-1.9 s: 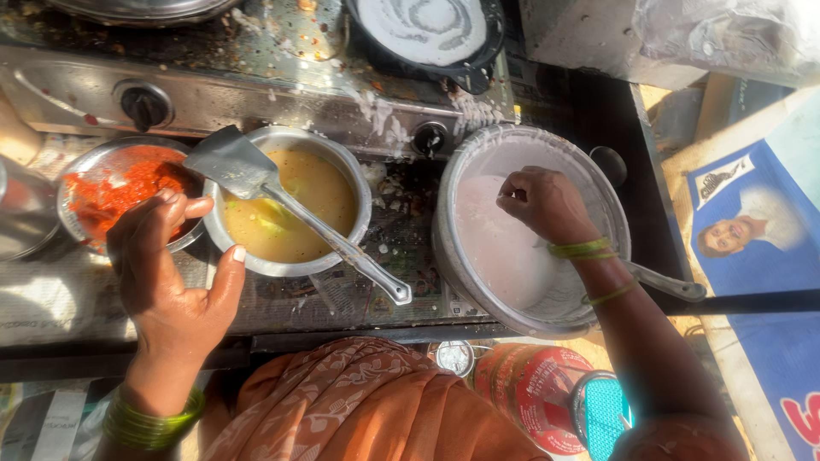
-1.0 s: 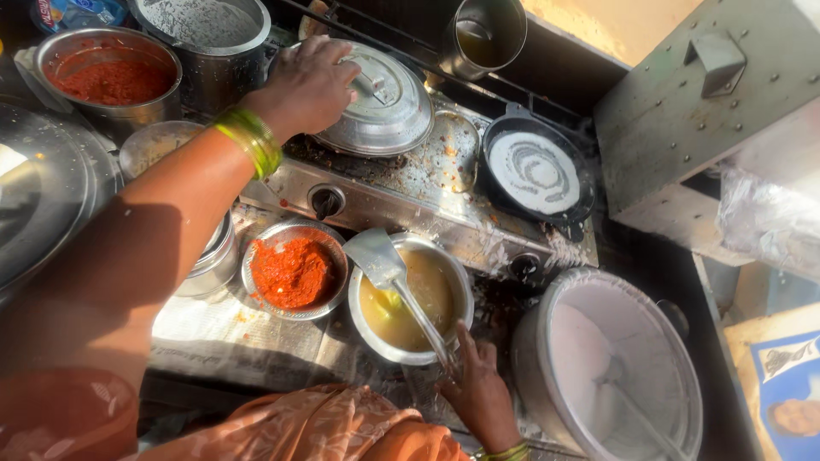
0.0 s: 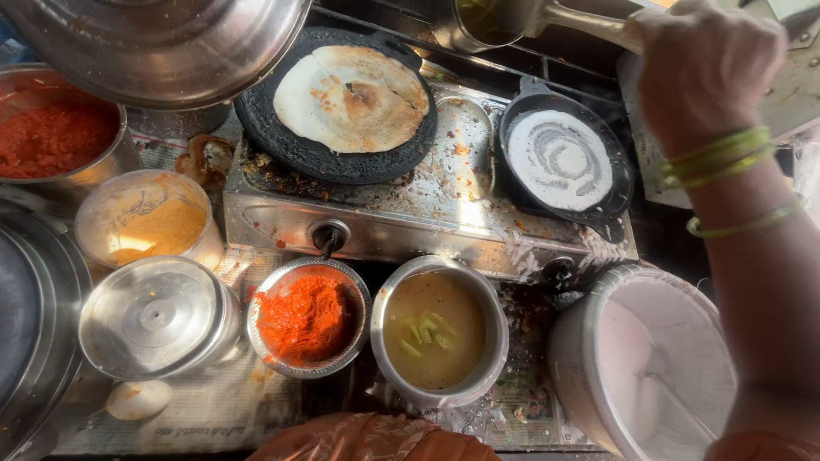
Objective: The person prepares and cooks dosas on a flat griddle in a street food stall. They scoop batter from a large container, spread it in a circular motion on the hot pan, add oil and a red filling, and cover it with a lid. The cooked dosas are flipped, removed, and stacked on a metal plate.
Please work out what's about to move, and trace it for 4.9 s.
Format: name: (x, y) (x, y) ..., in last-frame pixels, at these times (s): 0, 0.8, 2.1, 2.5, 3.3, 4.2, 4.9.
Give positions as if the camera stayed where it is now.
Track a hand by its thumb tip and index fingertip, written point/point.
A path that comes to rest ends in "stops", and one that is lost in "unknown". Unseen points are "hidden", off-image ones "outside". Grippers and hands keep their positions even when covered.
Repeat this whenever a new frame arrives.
steel spatula: (564, 17) outside (359, 192) (387, 125) (423, 205) (387, 183) (391, 234)
domed steel lid with handle: (410, 113) (574, 165) (560, 170) stops
browned dosa: (351, 99) (351, 99) (304, 116) (335, 5) (317, 100) (321, 126) (257, 148)
right hand: (665, 30)/(646, 41) outside (411, 218)/(414, 184) (452, 162)/(444, 124) (510, 265)/(506, 225) (435, 234)/(441, 195) (454, 250)/(448, 211)

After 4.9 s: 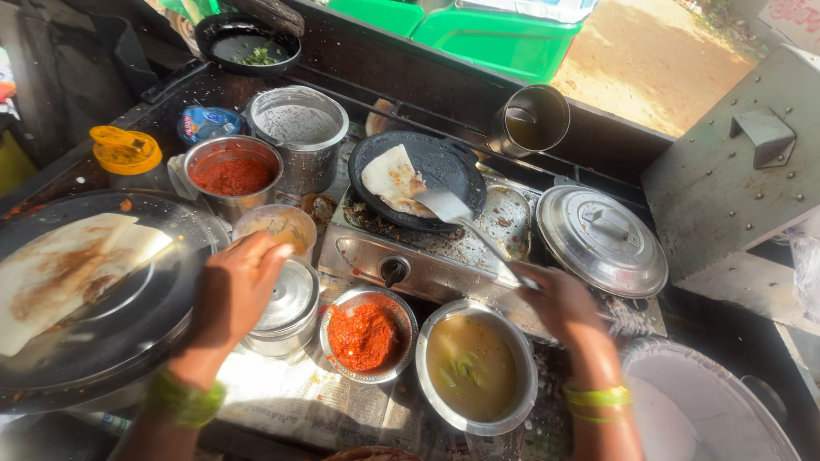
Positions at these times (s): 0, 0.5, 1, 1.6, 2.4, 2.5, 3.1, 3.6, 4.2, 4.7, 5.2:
steel spatula: (474, 233) (431, 198) (463, 197) (614, 276) (645, 270) (655, 262) (478, 365) (469, 374) stops
domed steel lid with handle: (602, 239) (602, 239) (602, 239) (602, 239) (617, 237) (616, 235) (630, 237) (605, 229) (583, 223) (588, 237) (588, 237)
browned dosa: (397, 182) (382, 167) (417, 185) (418, 176) (418, 176) (418, 176) (418, 176) (418, 176) (418, 176) (405, 185) (409, 196)
left hand: (285, 253)/(278, 258) (242, 369)/(247, 331) (231, 432)/(243, 406) (298, 375)/(281, 321) (319, 272)/(297, 251) (317, 272)/(296, 251) (330, 253)/(317, 223) (643, 288)/(677, 239) (521, 343)/(543, 312) (194, 442)/(200, 433) outside
right hand: (511, 289)/(508, 259) (452, 240)/(453, 220) (482, 249)/(484, 224) (654, 353)/(661, 326) (668, 335)/(680, 312) (663, 332)/(684, 311) (522, 443)/(524, 408) (572, 276)/(575, 253) (592, 204)/(589, 184) (426, 202)/(434, 207) (420, 222)/(426, 211)

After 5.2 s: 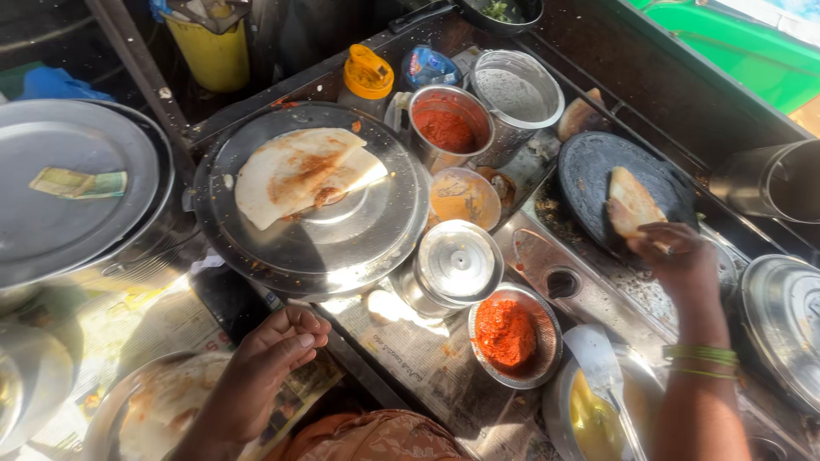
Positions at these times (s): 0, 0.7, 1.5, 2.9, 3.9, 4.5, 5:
browned dosa: (633, 209) (321, 182) stops
batter-coated steel ladle: outside outside outside outside outside (717, 198) (672, 197)
left hand: (308, 337)/(316, 331) (344, 338)/(352, 333) (512, 365)/(520, 359) outside (462, 340)/(471, 326) (435, 347)/(438, 335) (436, 346)/(438, 336)
right hand: (629, 240)/(639, 230) (574, 244)/(581, 240) (707, 270)/(726, 250) outside outside (696, 248)/(703, 232) (660, 240)/(666, 228)

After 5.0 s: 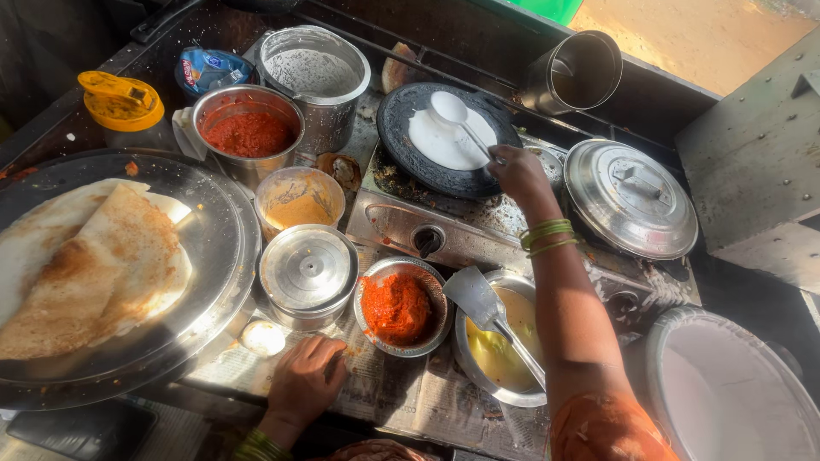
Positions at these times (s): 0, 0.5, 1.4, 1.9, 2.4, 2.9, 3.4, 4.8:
steel spatula: (506, 333) (506, 333) (506, 333) (527, 296) (592, 204) (687, 67) (578, 203) (755, 270)
batter-coated steel ladle: (469, 131) (464, 126) (750, 401) (695, 417) stops
left hand: (342, 360)/(339, 349) (343, 362)/(342, 349) (350, 248)/(320, 212) (347, 248)/(325, 221) (358, 250)/(338, 229) (357, 251)/(337, 226) (357, 247)/(335, 221) (462, 233)/(462, 187)
right hand: (486, 167)/(487, 153) (486, 160)/(488, 147) (811, 421)/(797, 406) (592, 378)/(587, 341) (610, 98)/(613, 94) (707, 114)/(699, 90) (624, 257)/(629, 235) (805, 320)/(801, 295)

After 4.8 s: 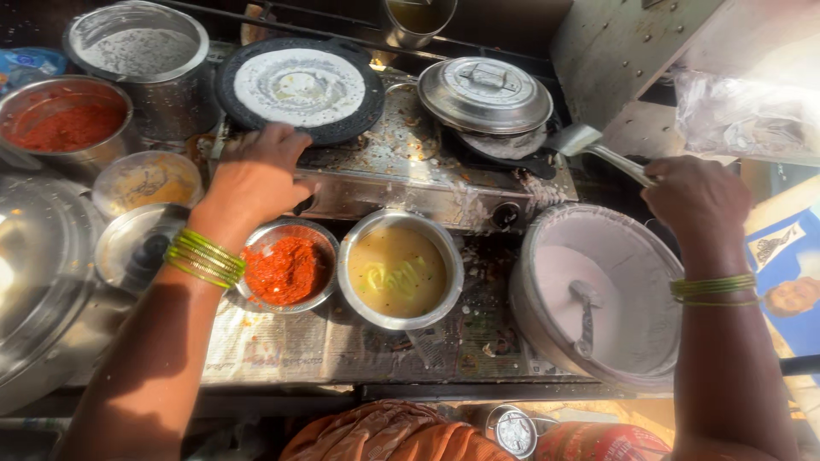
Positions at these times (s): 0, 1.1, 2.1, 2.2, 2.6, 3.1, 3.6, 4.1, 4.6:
steel spatula: (605, 154) outside (650, 39) (580, 136) (409, 257) (406, 273) (406, 273) (401, 265) (394, 253)
domed steel lid with handle: (484, 93) (412, 86) (289, 68) stops
left hand: (315, 188)/(305, 141) (400, 72)/(403, 62) (327, 85)/(338, 91) (345, 127)/(345, 137) (256, 217)/(253, 228) (229, 273)/(183, 215) (207, 283)/(181, 216) (206, 281)/(202, 209) (211, 246)/(199, 216)
right hand: (651, 189)/(648, 167) outside (675, 155)/(678, 133) (636, 189)/(635, 163) (465, 317)/(461, 287) (284, 299)/(271, 253) (227, 310)/(233, 256) (438, 329)/(452, 284) (442, 312)/(441, 275)

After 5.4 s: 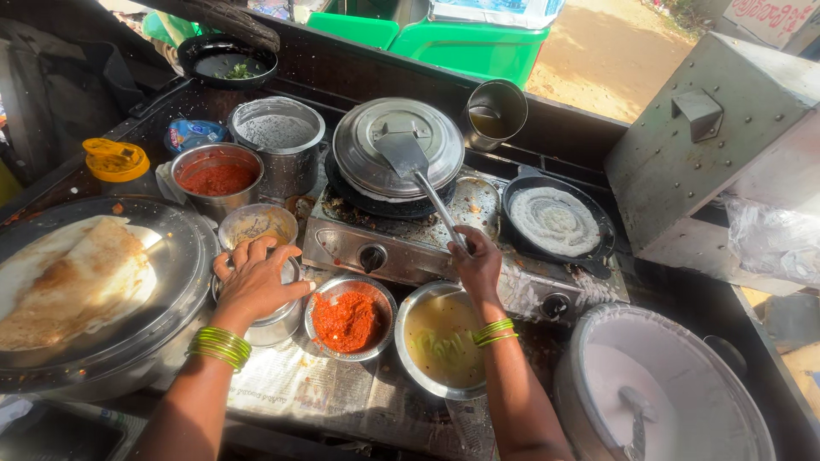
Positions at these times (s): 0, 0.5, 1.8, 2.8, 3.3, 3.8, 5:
steel spatula: (425, 186) (540, 212) (440, 328) (459, 350) (459, 350) (459, 350) (451, 349)
domed steel lid with handle: (398, 146) (528, 164) (555, 211) stops
left hand: (308, 292)/(298, 256) (301, 275)/(295, 260) (304, 264)/(291, 254) (313, 282)/(291, 251) (311, 289)/(290, 249) (313, 294)/(282, 237) (295, 282)/(278, 254)
right hand: (452, 244)/(458, 229) (548, 288)/(563, 272) (503, 394)/(493, 359) (722, 368)/(693, 356) unknown

